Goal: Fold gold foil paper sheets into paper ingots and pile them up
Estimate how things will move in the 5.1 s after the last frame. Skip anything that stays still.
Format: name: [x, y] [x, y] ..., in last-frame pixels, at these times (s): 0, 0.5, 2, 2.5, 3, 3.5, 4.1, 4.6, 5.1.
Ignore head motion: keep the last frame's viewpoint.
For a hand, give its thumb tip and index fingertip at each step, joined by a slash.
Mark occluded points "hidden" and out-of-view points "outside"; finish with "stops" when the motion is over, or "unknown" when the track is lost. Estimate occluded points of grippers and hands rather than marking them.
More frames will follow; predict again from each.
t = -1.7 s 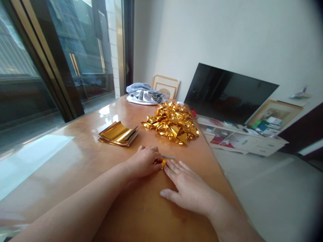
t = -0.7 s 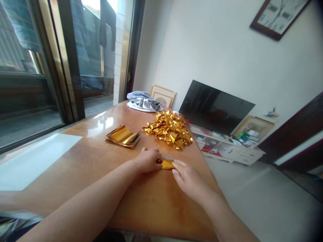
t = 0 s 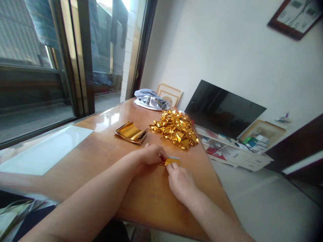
folded gold foil paper sheet: [171, 161] [170, 162] [168, 162] [168, 162] [170, 164] [168, 164] [167, 153] [164, 159] [162, 161]
left hand: [161, 162]/[167, 164] [160, 160]/[166, 162] [163, 161]/[165, 160] [162, 158]/[166, 155] [162, 159]/[166, 157] [163, 160]/[166, 157] [167, 155]/[164, 148] [163, 159]/[161, 151] [161, 160]/[160, 152]
right hand: [174, 173]/[168, 170] [172, 175]/[163, 166] [177, 162]/[174, 156] [176, 162]/[175, 161] [177, 162]/[176, 160] [177, 157]/[175, 150] [170, 163]/[167, 158] [168, 167]/[166, 165] [165, 167]/[163, 167]

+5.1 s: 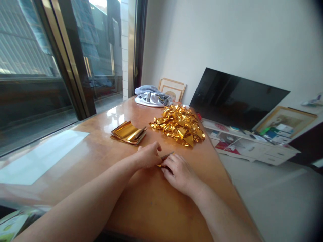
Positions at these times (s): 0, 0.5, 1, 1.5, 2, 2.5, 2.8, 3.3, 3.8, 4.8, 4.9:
left hand: [160, 160]/[160, 152] [153, 163]/[157, 164] [152, 164]/[157, 166] [159, 163]/[154, 165] [158, 162]/[155, 164] [160, 160]/[155, 164] [160, 162]/[155, 163] [158, 162]/[159, 162] [156, 158]/[157, 161] [159, 160]/[163, 161] [159, 159]/[164, 161]
right hand: [165, 169]/[163, 169] [166, 167]/[163, 168] [166, 162]/[168, 166] [166, 162]/[169, 166] [166, 162]/[168, 164] [166, 162]/[167, 165] [166, 162]/[167, 164] stops

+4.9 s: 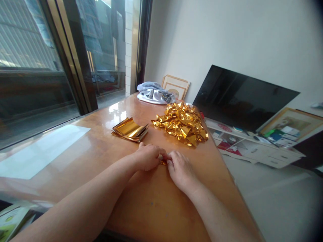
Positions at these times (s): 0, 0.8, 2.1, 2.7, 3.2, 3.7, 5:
folded gold foil paper sheet: [164, 161] [168, 158] [168, 159] [171, 159] [171, 157] [173, 163] [178, 161]
left hand: [160, 158]/[165, 160] [161, 161]/[165, 161] [160, 162]/[165, 160] [161, 161]/[164, 160] [162, 160]/[161, 158] [162, 156]/[164, 152] [174, 166]/[176, 166]
right hand: [170, 161]/[168, 161] [164, 162]/[173, 162] [173, 164]/[174, 163] [181, 155]/[181, 156] [179, 158]/[175, 147] [177, 161]/[177, 160] [185, 167]/[182, 165]

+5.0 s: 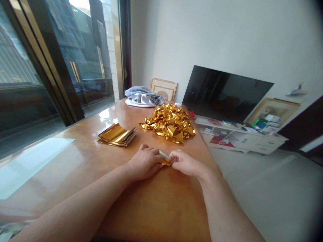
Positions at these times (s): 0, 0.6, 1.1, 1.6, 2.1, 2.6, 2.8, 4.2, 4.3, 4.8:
left hand: [162, 165]/[164, 165] [161, 160]/[158, 164] [160, 159]/[157, 162] [160, 159]/[157, 162] [160, 159]/[157, 162] [160, 160]/[163, 161] [161, 160]/[163, 161] [158, 161]/[166, 163] [158, 161]/[166, 163] [158, 161]/[168, 163]
right hand: [174, 165]/[170, 164] [170, 163]/[172, 165] [169, 162]/[171, 166] [170, 162]/[172, 167] [171, 163]/[173, 166] [170, 162]/[172, 162] [172, 162]/[172, 162] [167, 162]/[172, 161] [166, 162]/[171, 161] [163, 163]/[171, 161]

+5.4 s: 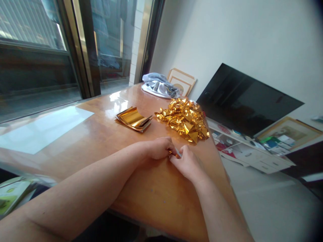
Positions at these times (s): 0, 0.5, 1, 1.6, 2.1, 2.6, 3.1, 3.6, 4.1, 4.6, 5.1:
folded gold foil paper sheet: [173, 153] [175, 154] [174, 153] [174, 153] [174, 154] [172, 152] [170, 153] [176, 146] [186, 162] outside hidden
left hand: [168, 154]/[179, 158] [172, 153]/[176, 156] [173, 152]/[175, 154] [173, 153]/[174, 149] [173, 151]/[170, 152] [171, 146]/[169, 143] [167, 147]/[167, 145] [174, 143]/[172, 138] [185, 159]/[184, 150] outside unknown
right hand: [171, 156]/[180, 155] [185, 152]/[186, 154] [179, 155]/[181, 156] [181, 156]/[179, 157] [180, 153]/[181, 155] [178, 153]/[180, 156] [178, 153]/[179, 156] [182, 146]/[181, 150] [196, 161]/[194, 165] outside unknown

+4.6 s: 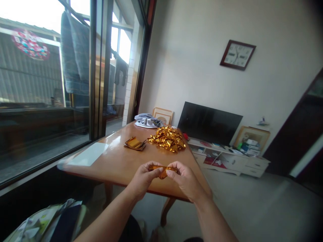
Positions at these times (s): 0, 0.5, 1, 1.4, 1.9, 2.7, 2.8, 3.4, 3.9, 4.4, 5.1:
folded gold foil paper sheet: [163, 172] [164, 179] [166, 179] [164, 182] [166, 181] [166, 182] [166, 182] [166, 185] stops
left hand: [164, 169]/[164, 170] [164, 175]/[164, 176] [164, 175]/[165, 176] [166, 178]/[165, 177] [162, 180]/[162, 178] [158, 175]/[158, 182] [158, 175]/[159, 180] [166, 182]/[163, 180] [165, 181]/[164, 181] [162, 183]/[166, 179] [163, 181]/[165, 176]
right hand: [168, 171]/[167, 171] [168, 174]/[168, 175] [175, 173]/[169, 175] [171, 176]/[170, 178] [175, 175]/[173, 178] [175, 177]/[173, 179] [174, 177]/[173, 179] [173, 179]/[172, 182] stops

